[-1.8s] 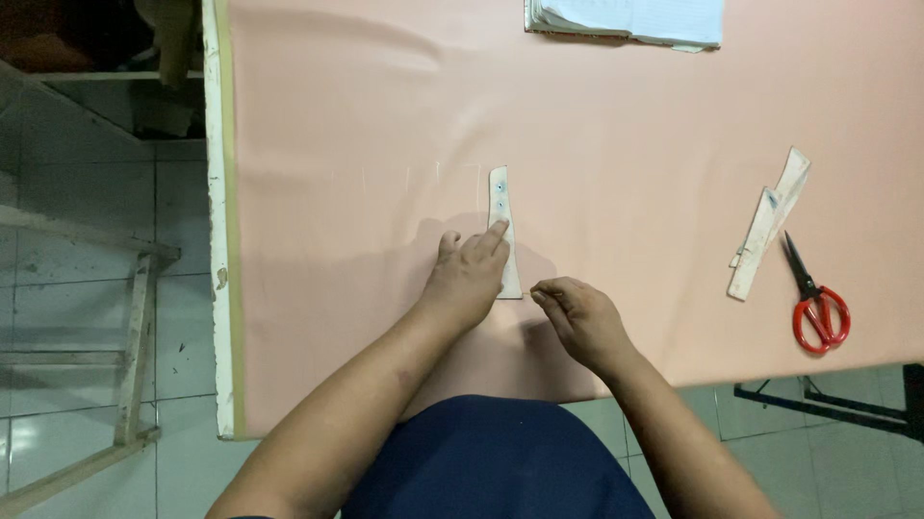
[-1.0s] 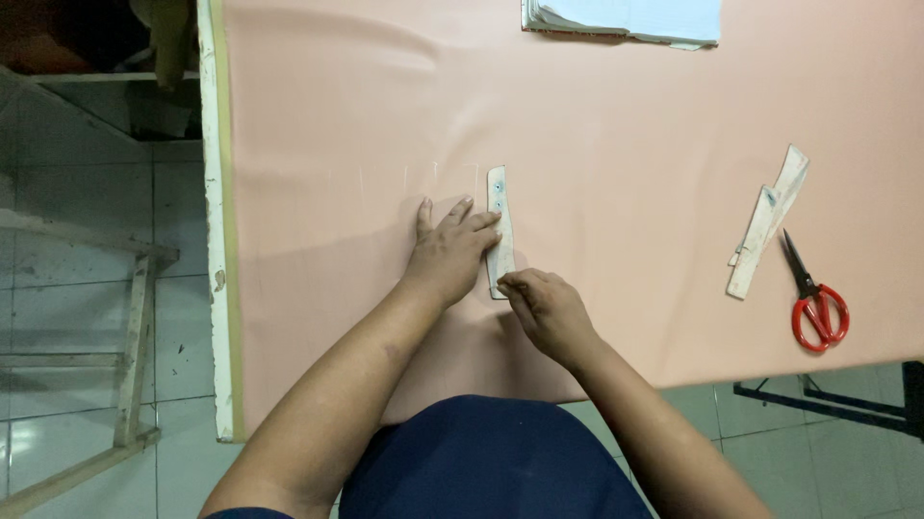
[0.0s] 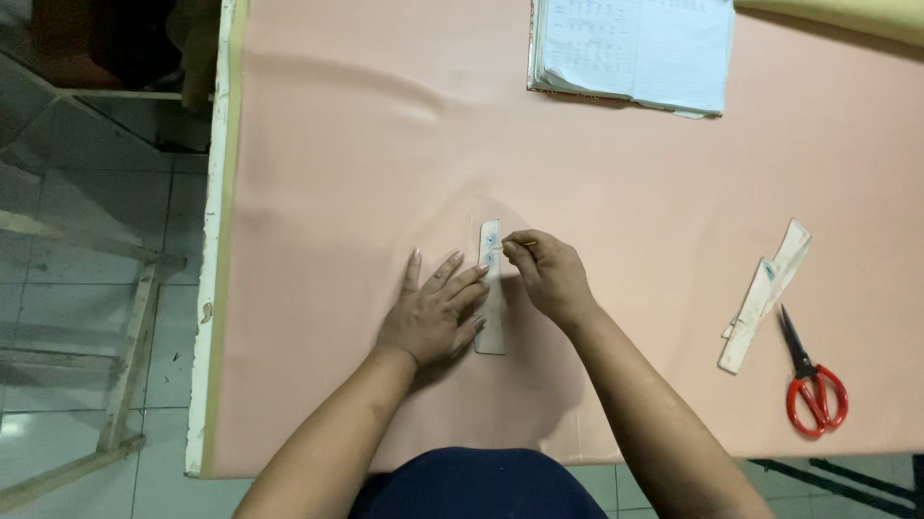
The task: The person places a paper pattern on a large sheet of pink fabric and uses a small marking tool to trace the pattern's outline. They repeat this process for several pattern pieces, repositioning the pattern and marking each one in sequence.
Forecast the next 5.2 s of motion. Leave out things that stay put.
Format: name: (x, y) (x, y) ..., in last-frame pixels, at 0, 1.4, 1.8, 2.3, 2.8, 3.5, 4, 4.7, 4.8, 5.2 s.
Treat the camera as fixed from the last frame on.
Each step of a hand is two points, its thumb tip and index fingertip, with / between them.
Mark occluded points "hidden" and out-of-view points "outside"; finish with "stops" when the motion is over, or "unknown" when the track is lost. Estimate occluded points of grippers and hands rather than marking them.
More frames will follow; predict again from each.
white paper pattern strip with blue dots: (491, 287) (561, 226) (520, 279) stops
small thin marking tool: (501, 242) hidden hidden hidden hidden hidden hidden (535, 249) (519, 257) (513, 227)
left hand: (482, 321)/(484, 285) (483, 316)/(479, 266) (486, 314)/(489, 272) (515, 331)/(501, 271) (512, 328)/(502, 271) (509, 330)/(496, 272) (516, 334)/(506, 284) (524, 328)/(523, 297) (525, 326)/(520, 290) (524, 331)/(524, 309)
right hand: (509, 247)/(509, 241) (593, 276)/(597, 264) (539, 336)/(541, 322) (536, 329)/(539, 291) (533, 328)/(538, 291) (537, 328)/(539, 288) (533, 329)/(537, 286) (537, 256)/(538, 251) (521, 263)/(523, 263) (514, 234)/(515, 232)

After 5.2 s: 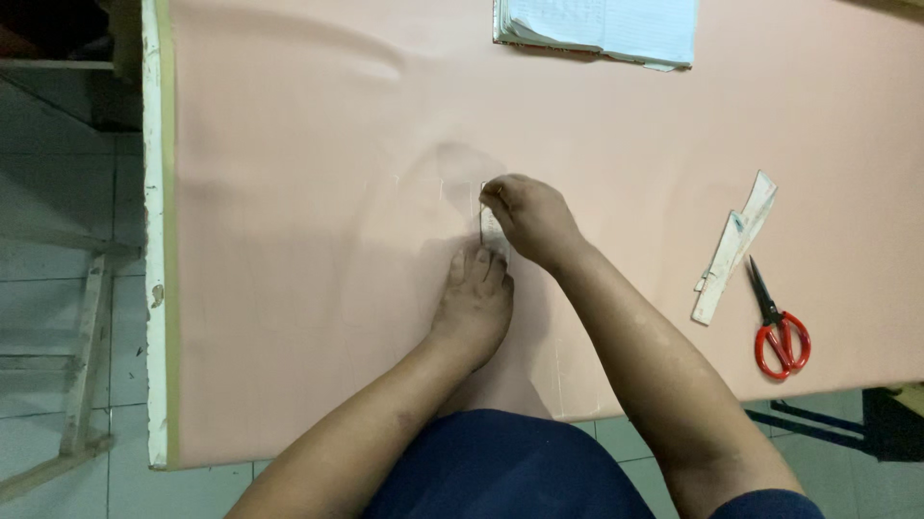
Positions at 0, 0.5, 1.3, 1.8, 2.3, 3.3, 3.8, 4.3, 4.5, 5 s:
white paper pattern strip with blue dots: (494, 242) (496, 242) (495, 244) (497, 246) (498, 241) (497, 244) (490, 241) (547, 272) (538, 266) (524, 248)
small thin marking tool: (484, 190) (499, 172) (518, 298) (517, 317) (493, 248) (511, 292) (570, 296) (570, 286) (570, 282) (552, 273)
left hand: (500, 298)/(499, 276) (499, 295)/(501, 274) (495, 299)/(502, 261) (491, 293)/(495, 266) (483, 247)/(494, 244) (491, 260)/(491, 252) (504, 268)/(485, 221) (506, 257)/(513, 252) (520, 269)/(536, 243) (509, 288)/(504, 249)
right hand: (485, 197)/(486, 197) (500, 171)/(503, 170) (528, 304)/(527, 298) (526, 325)/(525, 318) (501, 260)/(495, 252) (520, 300)/(518, 291) (572, 296)/(557, 302) (600, 272)/(576, 284) (556, 299)/(548, 301) (541, 285)/(541, 270)

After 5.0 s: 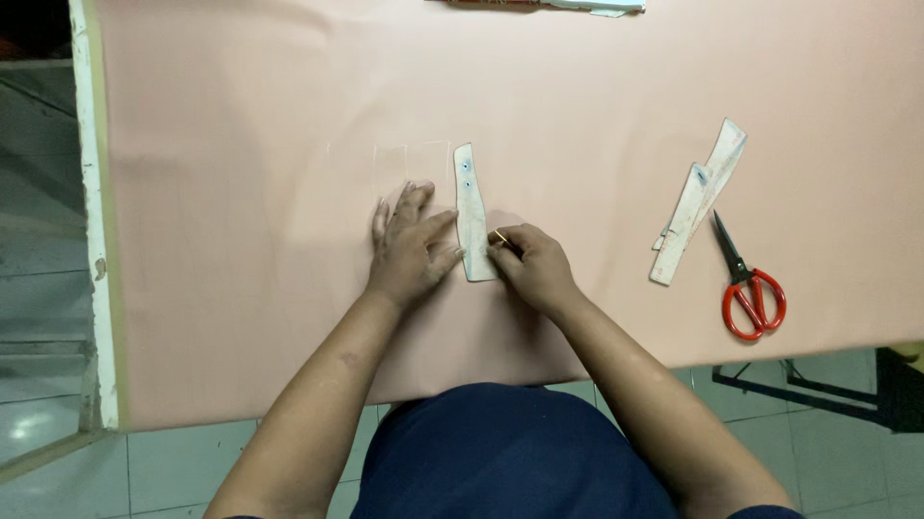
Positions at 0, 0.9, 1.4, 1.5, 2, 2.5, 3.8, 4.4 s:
small thin marking tool: (502, 238) (502, 241) (503, 241) (501, 243) (502, 245) (472, 194) (481, 159) (505, 283)
left hand: (458, 255)/(452, 216) (461, 257)/(457, 220) (459, 255)/(456, 223) (460, 257)/(460, 235) (470, 274)/(464, 243) (476, 263)/(473, 244) (479, 262)/(480, 245) (474, 268)/(477, 227)
right hand: (491, 250)/(492, 236) (495, 258)/(490, 236) (494, 259)/(492, 235) (494, 259)/(492, 235) (496, 261)/(493, 236) (475, 193)/(477, 190) (485, 162)/(488, 158) (515, 287)/(515, 282)

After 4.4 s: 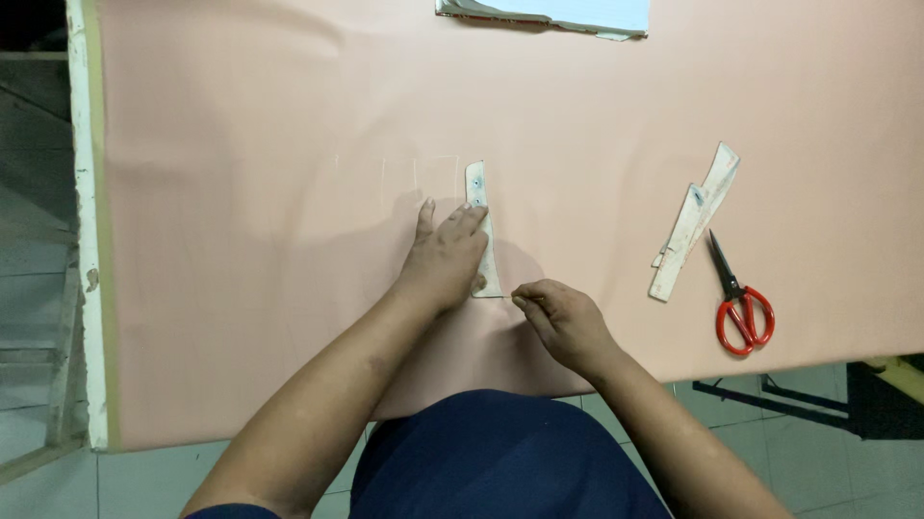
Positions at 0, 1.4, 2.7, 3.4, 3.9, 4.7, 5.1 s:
white paper pattern strip with blue dots: (482, 229) (481, 231) (468, 224) (534, 261) (520, 220) (507, 226) (508, 225)
small thin marking tool: (510, 297) (488, 183) hidden hidden (550, 244) (543, 245) (540, 246)
left hand: (477, 281)/(481, 241) (477, 253)/(478, 234) (494, 266)/(462, 219) (514, 256)/(516, 254) (485, 260)/(492, 234) (501, 272)/(490, 229) (498, 269)/(492, 228)
right hand: (520, 301)/(519, 296) (497, 182)/(495, 177) (559, 261)/(570, 230) (562, 281)/(550, 286) (525, 249)/(532, 241) (524, 267)/(526, 236) (530, 259)/(522, 232)

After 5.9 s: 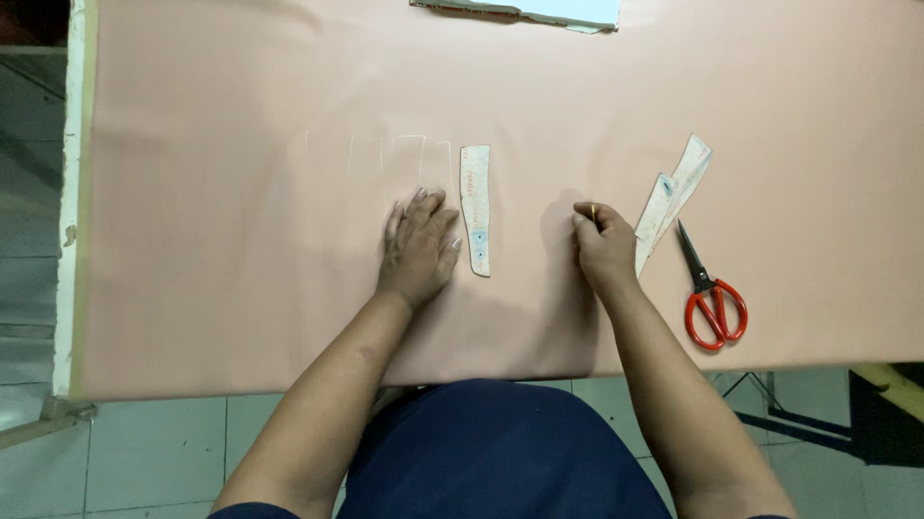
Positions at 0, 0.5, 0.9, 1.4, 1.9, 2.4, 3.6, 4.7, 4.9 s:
small thin marking tool: (593, 212) hidden hidden hidden (505, 215) hidden (494, 157) (477, 221) (470, 207)
left hand: (454, 244)/(453, 216) (468, 256)/(457, 216) (470, 256)/(461, 216) (469, 254)/(461, 213) (474, 245)/(475, 218) (483, 253)/(475, 216) (482, 258)/(482, 230) (465, 220)/(474, 222) (462, 215)/(477, 202)
right hand: (577, 218)/(573, 209) (491, 253)/(497, 218) (491, 255)/(493, 219) (490, 252)/(492, 215) (498, 216)/(497, 208) (462, 199)/(467, 203) (498, 152)/(500, 149) (480, 231)/(480, 223) (480, 212)/(477, 205)

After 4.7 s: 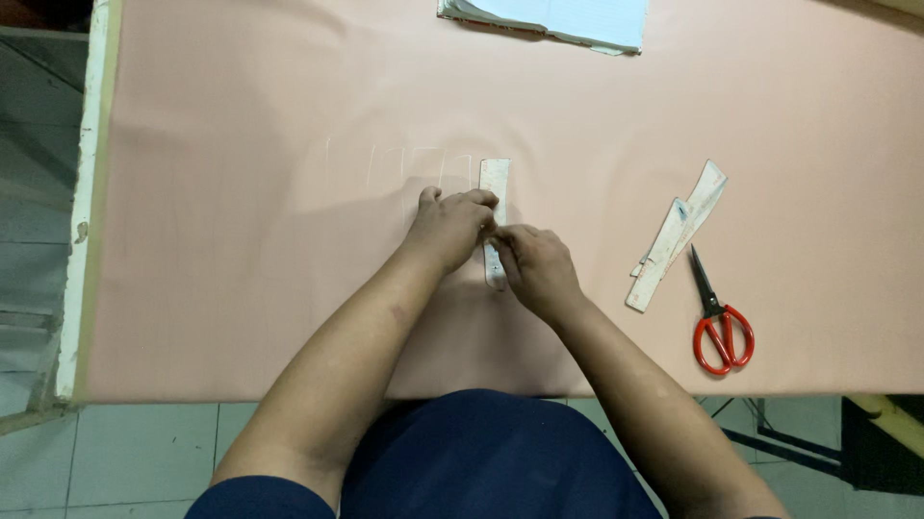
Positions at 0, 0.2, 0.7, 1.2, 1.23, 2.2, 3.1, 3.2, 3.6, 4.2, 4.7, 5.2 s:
white paper pattern strip with blue dots: (494, 223) (494, 223) (496, 222) (494, 222) (494, 222) (534, 251) (525, 223) stops
small thin marking tool: (494, 235) (488, 220) (503, 250) (503, 267) (499, 267) hidden (548, 252) (548, 253) stops
left hand: (480, 232)/(489, 234) (477, 227)/(493, 215) (486, 237)/(487, 226) (485, 231)/(487, 224) (487, 233)/(488, 224) (495, 233)/(501, 231) (509, 275)/(509, 240) (509, 276)/(507, 243) (509, 278)/(507, 244) (505, 275)/(505, 245) (510, 278)/(510, 254) (513, 284)/(511, 253)
right hand: (497, 245)/(496, 237) (498, 226)/(495, 219) (509, 258)/(508, 253) (508, 272)/(506, 264) (508, 273)/(507, 266) (577, 265)/(559, 270) (535, 268)/(542, 242) stops

